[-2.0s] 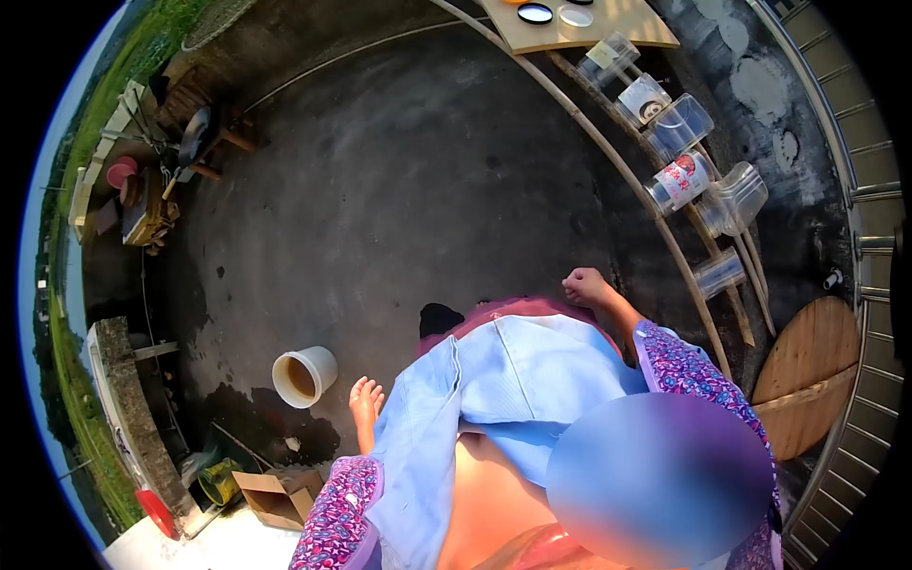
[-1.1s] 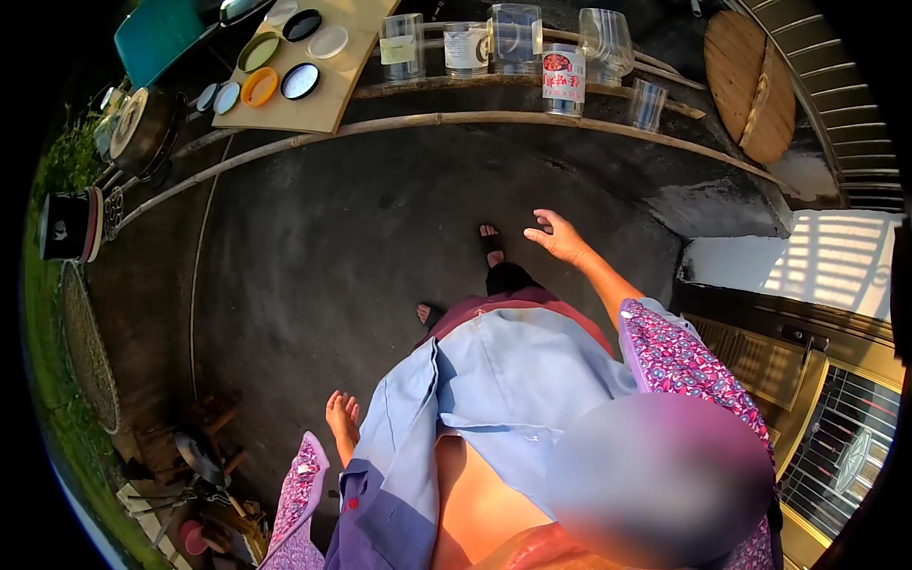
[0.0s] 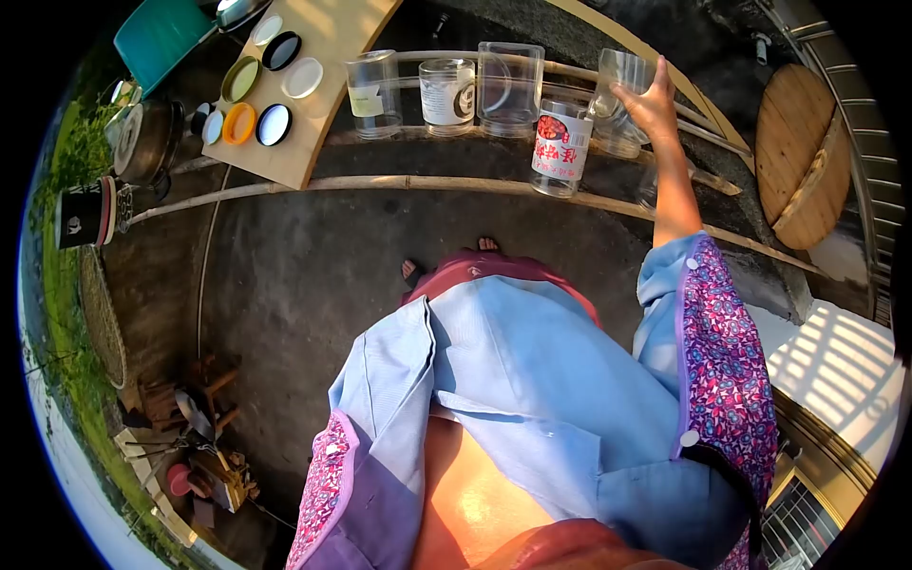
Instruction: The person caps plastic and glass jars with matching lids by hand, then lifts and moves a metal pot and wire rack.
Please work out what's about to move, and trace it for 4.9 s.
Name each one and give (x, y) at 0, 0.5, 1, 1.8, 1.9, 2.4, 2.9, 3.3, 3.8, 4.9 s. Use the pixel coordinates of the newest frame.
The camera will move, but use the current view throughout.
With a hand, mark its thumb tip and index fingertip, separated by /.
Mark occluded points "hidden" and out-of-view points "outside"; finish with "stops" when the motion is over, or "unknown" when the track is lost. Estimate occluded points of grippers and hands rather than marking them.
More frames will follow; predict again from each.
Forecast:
round clear plastic jar: (621, 100) (671, 81) (440, 129) (227, 350) (217, 363) (192, 313) (162, 334) (147, 283) (151, 263) (145, 276)
left hand: (376, 344)/(375, 337) (366, 337)/(364, 326) (344, 253)/(282, 208) (207, 404)/(196, 351) (192, 412)/(192, 361) (156, 352)/(172, 301) (128, 343)/(153, 309) (113, 294)/(145, 264) (109, 283)/(139, 250) (111, 293)/(136, 261)
right hand: (610, 84)/(664, 56) (692, 69)/(721, 66) (455, 70)/(394, 106) (259, 263)/(265, 268) (263, 239)/(265, 243) (272, 184)/(273, 184) (179, 227)/(182, 227) (197, 235)/(208, 245) (202, 259)/(218, 264) (221, 195)/(223, 195)

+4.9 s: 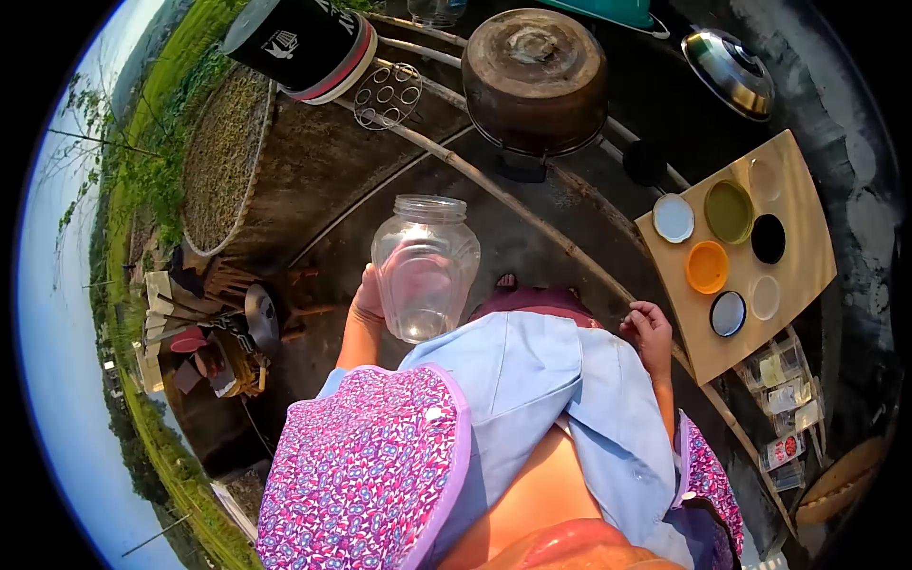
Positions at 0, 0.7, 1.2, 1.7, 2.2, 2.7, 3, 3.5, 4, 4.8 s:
round clear plastic jar: (425, 268) (326, 245) (288, 201) (325, 163) (356, 149) (376, 169) (423, 245) (468, 375) (524, 418) (514, 359)
orange plastic lid with handle: (707, 266) (707, 266) (707, 266) (707, 266) (708, 266) (675, 290) (586, 364) (541, 396) (572, 462) (516, 433)
left hand: (360, 263)/(424, 235) (280, 252)/(324, 232) (257, 210)/(303, 188) (286, 167)/(342, 142) (309, 145)/(377, 114) (314, 161)/(409, 126) (362, 217)/(472, 192) (405, 384)/(507, 308) (474, 427)/(585, 373) (481, 332)/(593, 349)
right hand: (634, 311)/(630, 306) (492, 218)/(492, 217) (418, 180)/(421, 181) (470, 202)/(469, 199) (687, 279)/(703, 280) (690, 328)/(673, 319) (613, 390)/(586, 377) (582, 380)/(547, 375) (609, 458)/(624, 435) (486, 424)/(513, 394)

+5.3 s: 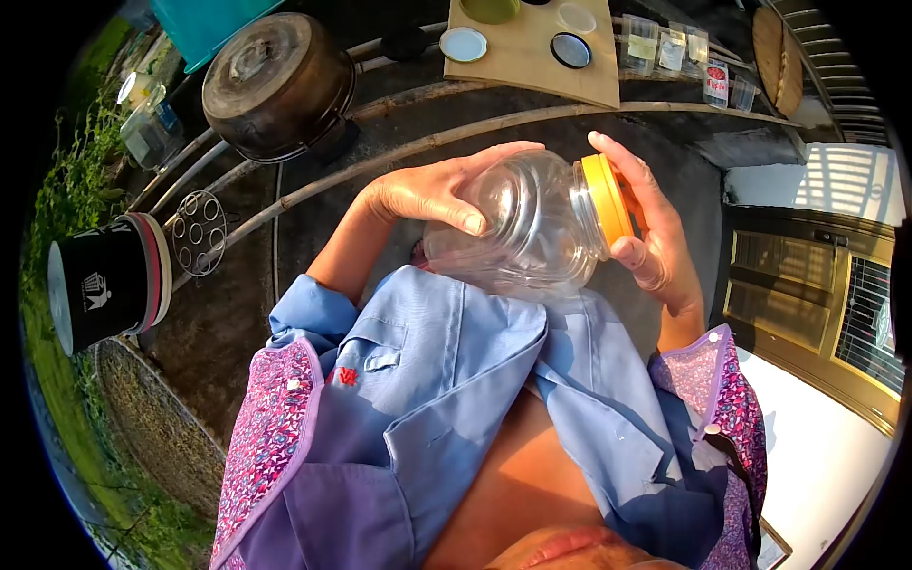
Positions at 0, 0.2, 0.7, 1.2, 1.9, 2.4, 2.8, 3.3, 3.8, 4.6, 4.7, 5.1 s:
round clear plastic jar: (519, 225) (520, 231) (521, 227) (513, 237) (530, 250) (537, 212) (521, 223) (500, 230) (492, 184) outside outside outside
orange plastic lid with handle: (610, 201) (617, 218) (618, 206) (608, 224) (619, 251) (598, 204) (605, 222) (560, 204) (553, 150) outside outside outside
left hand: (484, 238)/(538, 148) (489, 249)/(543, 156) (485, 216)/(549, 166) (479, 231)/(548, 176) (491, 310)/(547, 176) (520, 266)/(571, 163) (507, 283)/(542, 159) (482, 293)/(484, 161) (449, 247)/(458, 105) (362, 191)/(357, 185) (348, 201)/(342, 195) (236, 209)/(232, 200)
right hand: (608, 268)/(598, 149) (597, 275)/(598, 175) (601, 266)/(594, 169) (602, 277)/(577, 221) (597, 307)/(593, 254) (609, 179)/(598, 144) (596, 233)/(595, 174) (548, 208)/(535, 163) (535, 207)/(551, 103) outside outside outside

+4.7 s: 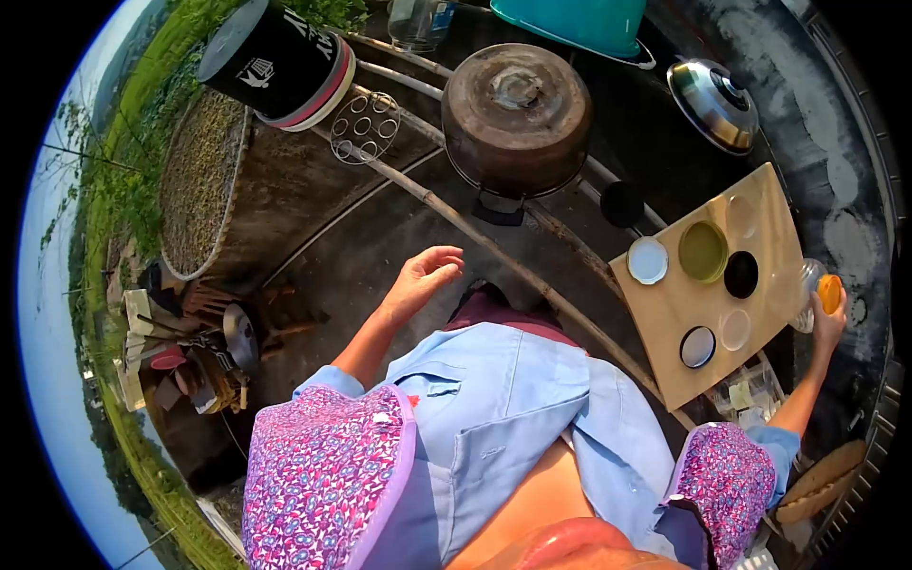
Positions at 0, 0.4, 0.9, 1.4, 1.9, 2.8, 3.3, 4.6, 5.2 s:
square plastic jar with blue label: (420, 23) (420, 23) (420, 23) outside (529, 199) (684, 431) (652, 460) (549, 333) (578, 332)
large olive-gold lid: (703, 251) (703, 251) (703, 251) (703, 251) (703, 251) (703, 251) (703, 251) (703, 251) (731, 306)
left hand: (453, 265)/(458, 252) (392, 175)/(399, 161) (440, 19)/outside (422, 9)/outside (432, 200)/(474, 91) (713, 382)/(701, 432) (625, 474)/(702, 467) (526, 374)/(523, 268) (561, 378)/(560, 270)
right hand: (816, 292)/(840, 286) (812, 313)/(842, 311) (736, 156)/(754, 143) (694, 226)/(712, 208) (561, 424)/(572, 411) (651, 527)/(676, 522) (644, 495)/(656, 483) (687, 290)/(695, 272) (724, 328)/(738, 330)

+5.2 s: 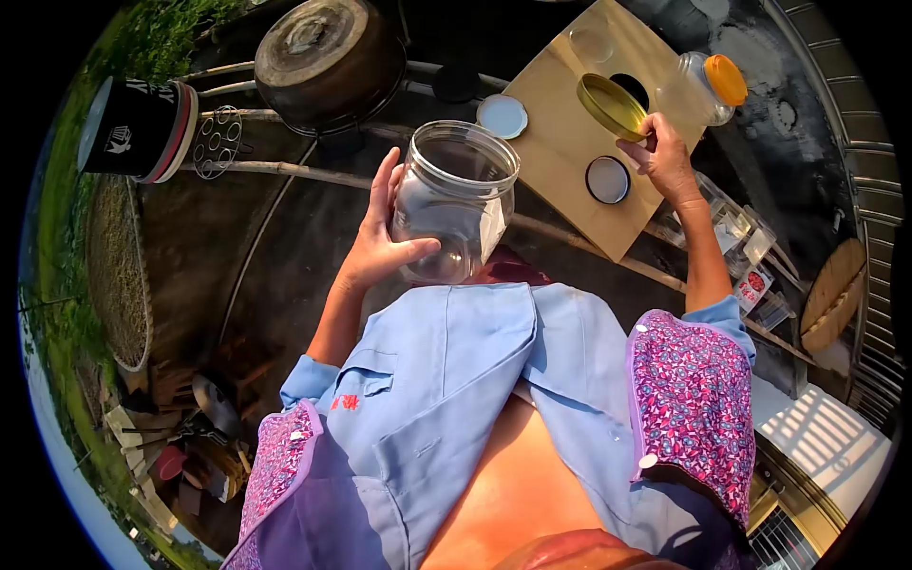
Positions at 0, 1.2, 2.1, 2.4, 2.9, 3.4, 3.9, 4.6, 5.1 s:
square plastic jar with blue label: (452, 204) (499, 238) (515, 189) (522, 232) (513, 218) (514, 201) (645, 15) (638, 21) hidden
large olive-gold lid: (613, 107) (574, 239) (572, 177) (593, 222) (567, 208) (561, 187) outside (669, 1) hidden
left hand: (440, 248)/(393, 147) (492, 278)/(490, 136) (515, 239)/(506, 123) (506, 270)/(521, 129) (501, 268)/(506, 152) (515, 266)/(491, 157) (382, 275)/(375, 259) (340, 321)/(337, 316) (247, 211)/(253, 203)
right hand: (622, 136)/(642, 134) (584, 288)/(553, 188) (655, 203)/(616, 120) (587, 278)/(558, 191) (558, 237)/(548, 143) (552, 215)/(527, 118) outside outside outside

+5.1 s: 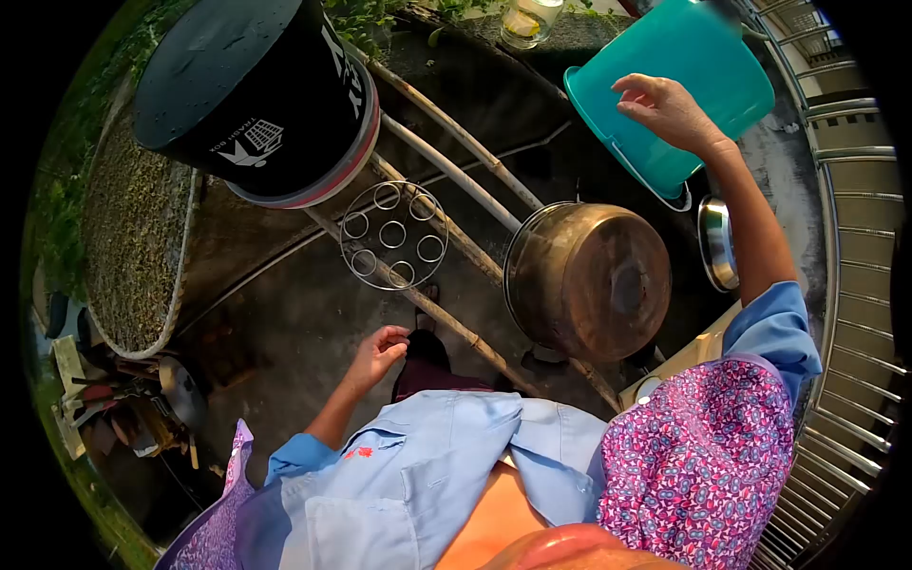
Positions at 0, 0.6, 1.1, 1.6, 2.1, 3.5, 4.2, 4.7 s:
glass jar with yellow label: (530, 20) (525, 19) (631, 5) (598, 536) (623, 477) (623, 476) (658, 484) (661, 493)
gold metal lid with white inside: (648, 388) (648, 388) (648, 388) (648, 388) (648, 388) (648, 392) (696, 446) (682, 489)
left hand: (404, 347)/(407, 333) (352, 405)/(349, 398) (375, 393)/(375, 374) (545, 530)/(564, 483) (609, 504)/(618, 432) (615, 492)/(613, 437) (638, 499)/(657, 435) (642, 504)/(663, 443)
right hand: (620, 107)/(616, 87) (515, 14)/outside (638, 13)/outside (621, 533)/(607, 494) (624, 502)/(605, 463) (634, 393)/(657, 366) (705, 452)/(703, 441) (667, 503)/(685, 478)

